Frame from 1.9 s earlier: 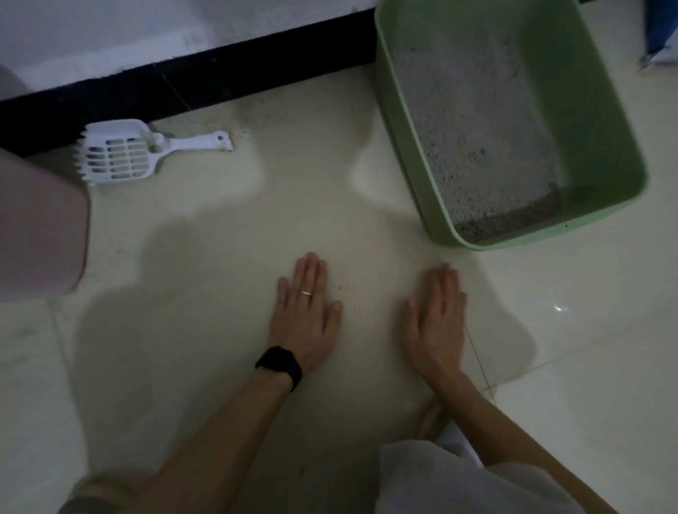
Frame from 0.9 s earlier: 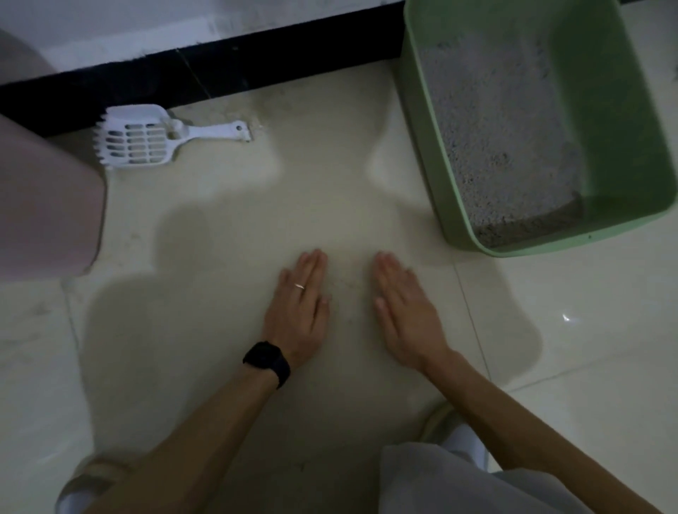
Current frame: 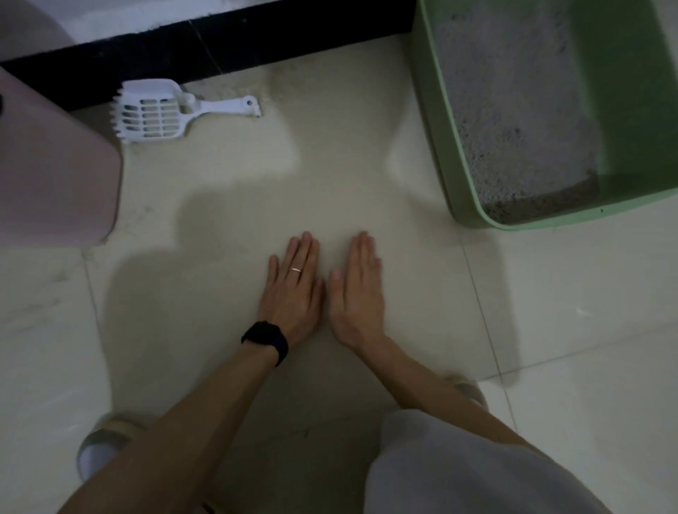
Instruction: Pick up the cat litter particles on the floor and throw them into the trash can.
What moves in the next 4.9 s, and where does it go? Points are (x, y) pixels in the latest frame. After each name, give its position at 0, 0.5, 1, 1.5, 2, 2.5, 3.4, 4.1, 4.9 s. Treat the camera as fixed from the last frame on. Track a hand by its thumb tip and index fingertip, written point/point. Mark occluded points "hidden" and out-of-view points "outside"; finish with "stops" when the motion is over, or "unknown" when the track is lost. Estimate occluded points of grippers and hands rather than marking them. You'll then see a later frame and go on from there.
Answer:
cat litter particles: (354, 267) (354, 267) (354, 267) (354, 267) (354, 267) (350, 285) hidden hidden hidden
left hand: (318, 276)/(311, 242) (347, 309)/(336, 264) (328, 264)/(317, 227) (284, 289)/(282, 247) (339, 308)/(322, 268) (343, 304)/(339, 285) (317, 247)/(314, 248) outside (223, 145)/(248, 113)
right hand: (339, 270)/(359, 240) (374, 282)/(394, 241) (391, 283)/(405, 254) (340, 284)/(356, 254) (362, 302)/(378, 241) (355, 293)/(354, 279) (365, 251)/(367, 258) outside (319, 110)/(306, 106)

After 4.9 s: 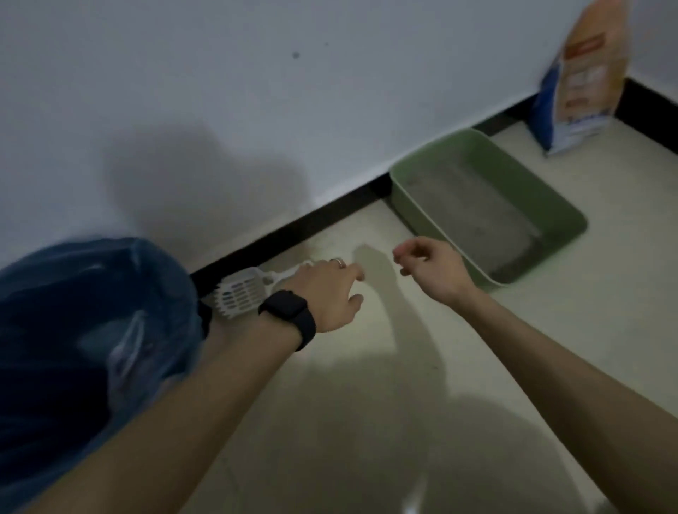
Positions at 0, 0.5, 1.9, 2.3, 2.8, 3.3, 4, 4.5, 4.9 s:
left hand: (364, 291)/(363, 271) (409, 349)/(413, 324) (419, 350)/(414, 347) (327, 261)/(324, 269) (30, 399)/(67, 351) (38, 360)/(33, 383) (389, 354)/(388, 328) (419, 386)/(415, 359) (425, 377)/(422, 370)
right hand: (401, 258)/(393, 258) (449, 364)/(441, 341) (449, 355)/(451, 367) (368, 269)/(371, 286) (126, 344)/(91, 325) (77, 333)/(91, 323) (428, 331)/(420, 326) (434, 376)/(433, 346) (434, 372)/(431, 359)

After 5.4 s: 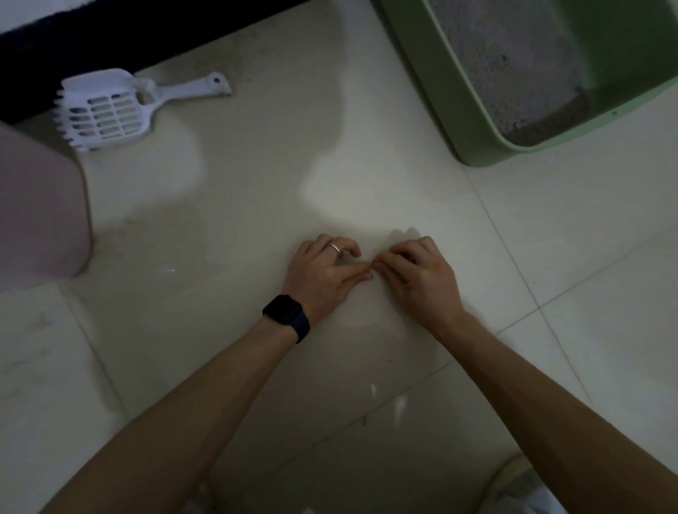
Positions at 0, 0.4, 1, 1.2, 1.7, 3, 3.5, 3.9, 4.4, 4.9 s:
cat litter particles: (374, 265) (368, 264) (359, 263) hidden hidden hidden hidden hidden hidden hidden
left hand: (369, 269)/(365, 266) (366, 268)/(354, 273) (341, 252)/(332, 253) (358, 259)/(352, 260) (367, 264)/(353, 263) outside outside (307, 285)/(313, 255) (347, 295)/(348, 291) (354, 277)/(345, 283)
right hand: (380, 258)/(383, 256) (394, 258)/(400, 262) (383, 265)/(389, 268) (383, 266)/(393, 267) (401, 262)/(404, 270) outside outside (379, 233)/(381, 211) (375, 266)/(377, 248) (372, 261)/(373, 256)

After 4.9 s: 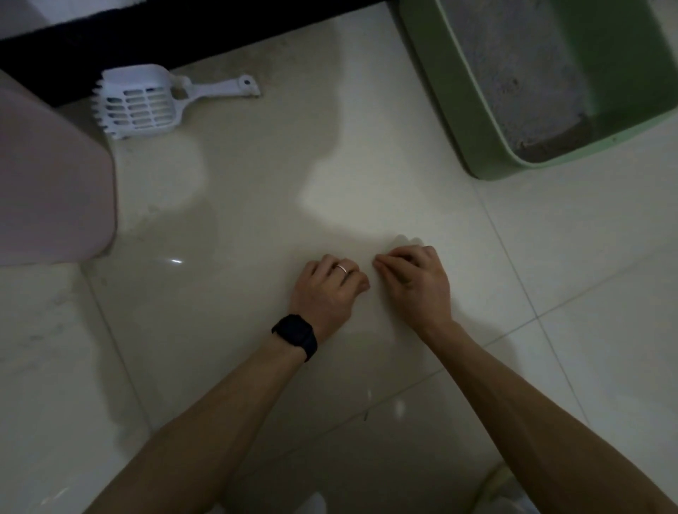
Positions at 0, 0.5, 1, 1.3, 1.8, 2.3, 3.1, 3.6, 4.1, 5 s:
left hand: (365, 275)/(356, 281) (351, 264)/(345, 264) (367, 271)/(365, 270) (373, 263)/(362, 267) (349, 271)/(343, 270) (351, 270)/(344, 272) unknown
right hand: (383, 261)/(384, 257) (404, 260)/(407, 263) (404, 262)/(407, 260) (402, 268)/(409, 269) (391, 265)/(396, 268) (387, 255)/(391, 264) outside outside outside (395, 362)/(401, 355)

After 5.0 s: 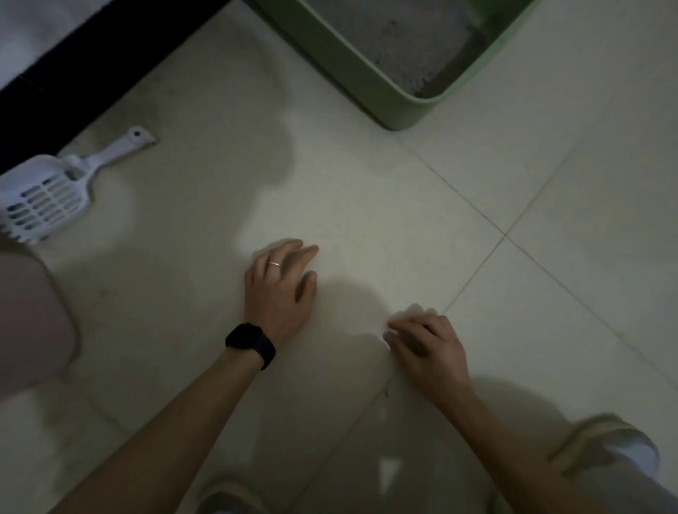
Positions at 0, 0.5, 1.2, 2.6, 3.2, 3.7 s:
left hand: (310, 273)/(312, 249) (336, 254)/(334, 246) (273, 258)/(266, 259) unknown
right hand: (392, 333)/(395, 325) (390, 331)/(398, 331) (356, 236)/(356, 236) unknown

